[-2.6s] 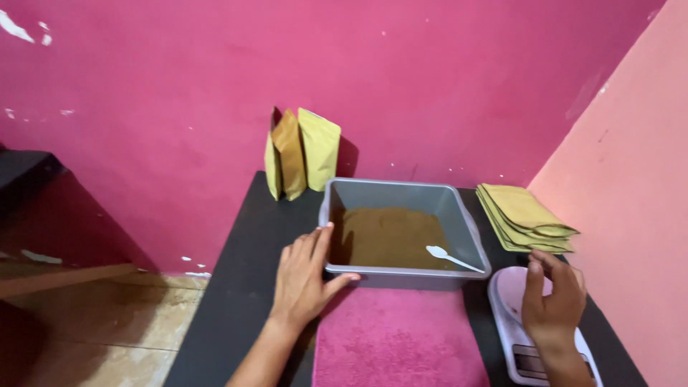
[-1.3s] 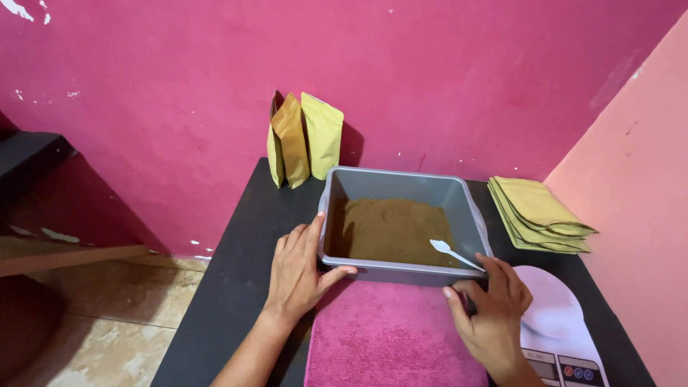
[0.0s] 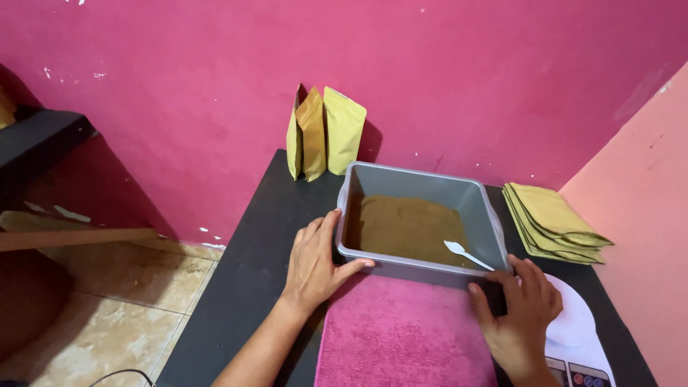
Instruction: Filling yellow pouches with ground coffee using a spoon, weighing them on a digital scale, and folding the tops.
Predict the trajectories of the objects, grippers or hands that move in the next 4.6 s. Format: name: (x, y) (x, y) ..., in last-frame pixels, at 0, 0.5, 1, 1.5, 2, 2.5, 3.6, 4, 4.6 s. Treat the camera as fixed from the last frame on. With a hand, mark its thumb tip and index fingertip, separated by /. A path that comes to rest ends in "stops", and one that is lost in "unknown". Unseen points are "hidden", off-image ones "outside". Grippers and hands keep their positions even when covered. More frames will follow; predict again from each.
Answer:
left hand: (372, 263)/(337, 213) (372, 264)/(336, 213) (374, 265)/(335, 209) (372, 264)/(335, 215) (373, 265)/(343, 223) (373, 266)/(342, 232) stops
right hand: (474, 288)/(487, 280) (471, 290)/(493, 276) (471, 289)/(487, 278) (473, 289)/(490, 276) (466, 292)/(479, 287) (464, 293)/(481, 281) (462, 294)/(473, 290) stops

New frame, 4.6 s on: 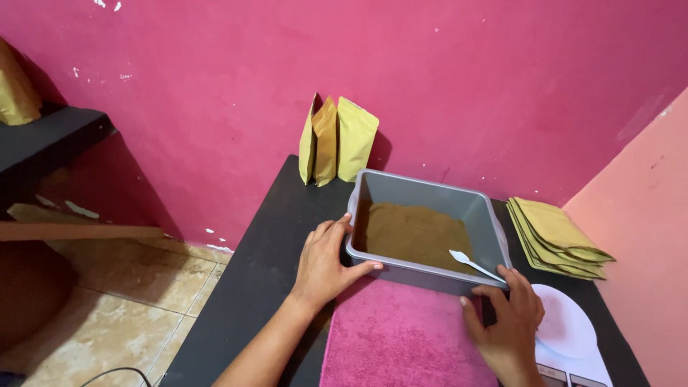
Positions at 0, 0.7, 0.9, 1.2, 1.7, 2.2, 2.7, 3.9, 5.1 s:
yellow stand-up pouch: (559, 228) (559, 228) (559, 228) (559, 228) (559, 228) (558, 224) (526, 186) (489, 197) (438, 185)
left hand: (380, 267)/(352, 233) (381, 268)/(352, 229) (381, 268)/(352, 233) (381, 268)/(352, 231) (379, 268)/(350, 228) (382, 269)/(348, 223) (397, 186)/(390, 165) (411, 177)/(407, 177) (442, 195)/(435, 174)
right hand: (465, 302)/(477, 295) (466, 301)/(479, 295) (466, 299)/(478, 294) (467, 300)/(478, 295) (580, 263)/(587, 260) (595, 248)/(585, 254) (604, 222)/(596, 206) (572, 230)/(557, 210) (506, 223)/(501, 206)

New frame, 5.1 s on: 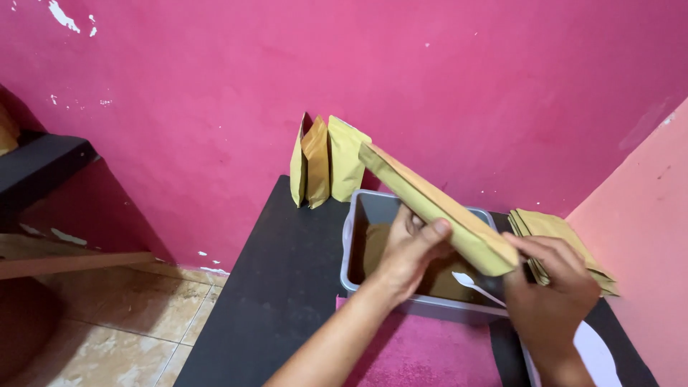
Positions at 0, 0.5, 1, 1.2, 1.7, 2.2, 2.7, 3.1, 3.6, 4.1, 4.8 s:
white plastic spoon: (476, 288) (476, 288) (476, 288) (476, 288) (476, 288) (476, 288) (476, 288) (473, 287) (465, 275) (428, 254) (441, 243)
yellow stand-up pouch: (439, 211) (417, 204) (441, 215) (442, 218) (434, 230) (433, 245) (382, 233) (289, 249) (301, 253) (309, 250) (339, 251)
left hand: (445, 225)/(435, 199) (455, 226)/(437, 211) (482, 259)/(455, 217) (482, 261)/(457, 219) (462, 236)/(442, 212) (449, 225)/(434, 202) (422, 239)/(396, 176) (335, 270)/(320, 222) (338, 278)/(337, 224) (347, 273)/(345, 221) (379, 287)/(376, 232)
right hand: (515, 251)/(510, 235) (476, 268)/(471, 249) (453, 300)/(455, 222) (459, 307)/(447, 220) (452, 318)/(441, 235) (427, 309)/(429, 243) (462, 286)/(461, 242) (479, 296)/(486, 297) (481, 275)/(491, 289) (441, 254)/(436, 255) (448, 244)/(443, 247)

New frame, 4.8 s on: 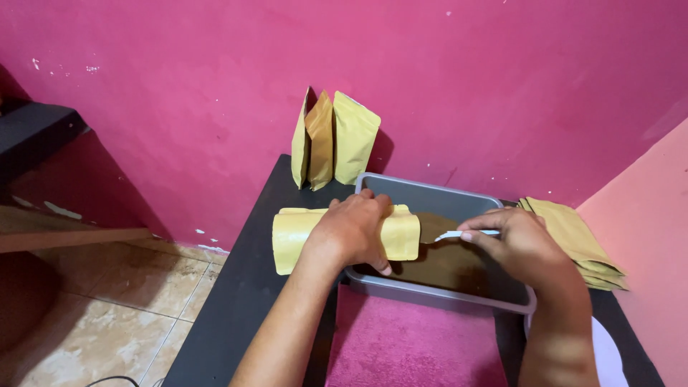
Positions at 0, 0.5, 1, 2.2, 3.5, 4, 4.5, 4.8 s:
white plastic spoon: (454, 233) (464, 212) (432, 247) (461, 211) (447, 233) (479, 237) (440, 236) (465, 224)
yellow stand-up pouch: (345, 238) (349, 230) (335, 213) (359, 232) (359, 238) (343, 217) (337, 222) (346, 229)
left hand: (386, 277)/(384, 218) (377, 253)/(381, 208) (362, 236)/(364, 175) (393, 251)/(393, 194) (402, 274)/(402, 212) (363, 221)/(368, 176) (375, 238)/(375, 182) (389, 253)/(390, 189)
right hand: (461, 234)/(454, 237) (482, 216)/(477, 215) (443, 248)/(438, 245) (480, 221)/(472, 212) (445, 235)/(443, 235) (502, 237)/(492, 245) (455, 239)/(449, 237) (482, 224)/(479, 225)

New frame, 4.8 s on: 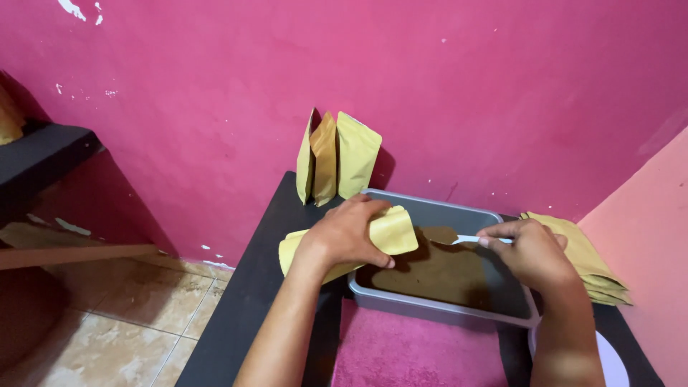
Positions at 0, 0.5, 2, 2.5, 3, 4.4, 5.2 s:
white plastic spoon: (464, 239) (442, 233) (444, 235) (447, 265) (463, 249) (429, 271) (470, 245)
yellow stand-up pouch: (348, 244) (365, 249) (364, 247) (341, 228) (352, 249) (335, 233) (359, 255)
left hand: (389, 268)/(390, 206) (403, 277)/(409, 215) (403, 272)/(408, 211) (366, 237)/(370, 196) (393, 268)/(396, 212) (363, 245)/(366, 192) (397, 284)/(404, 220)
right hand: (481, 239)/(477, 239) (454, 238)/(451, 234) (459, 243)/(449, 236) (460, 263)/(454, 268) (482, 251)/(475, 247) (436, 270)/(432, 269) (487, 242)/(479, 248)

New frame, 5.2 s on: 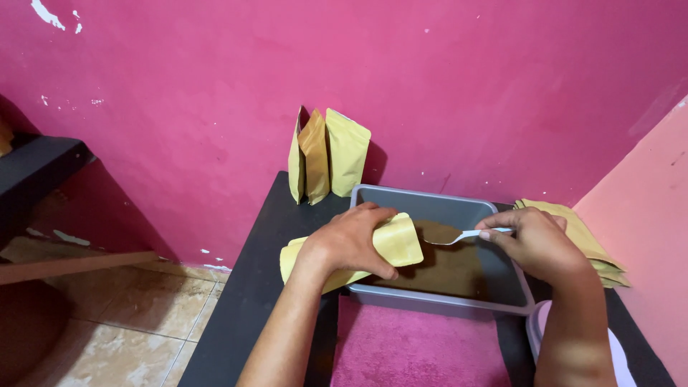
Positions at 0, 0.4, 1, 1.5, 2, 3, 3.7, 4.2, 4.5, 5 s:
white plastic spoon: (464, 234) (431, 233) (438, 252) (451, 232) (434, 229) (454, 238) (442, 213) (476, 235) (473, 239) (473, 240)
yellow stand-up pouch: (351, 250) (355, 252) (333, 231) (342, 244) (356, 248) (343, 240) (358, 245) (308, 210) (297, 202) (313, 208)
left hand: (391, 278)/(396, 213) (398, 280)/(402, 221) (358, 240)/(364, 199) (380, 262)/(382, 207) (395, 273)/(403, 215) (374, 256)/(380, 204) (390, 264)/(401, 206) (310, 198)/(308, 166) (303, 188)/(292, 167) (332, 228)/(315, 183)
right hand: (481, 231)/(474, 237) (436, 238)/(428, 233) (453, 248)/(449, 253) (472, 230)/(462, 230) (445, 231)/(435, 227) (473, 233)/(464, 233) (467, 215)/(463, 209) (495, 231)/(488, 233) (490, 237)/(484, 237) (500, 240)/(486, 241)

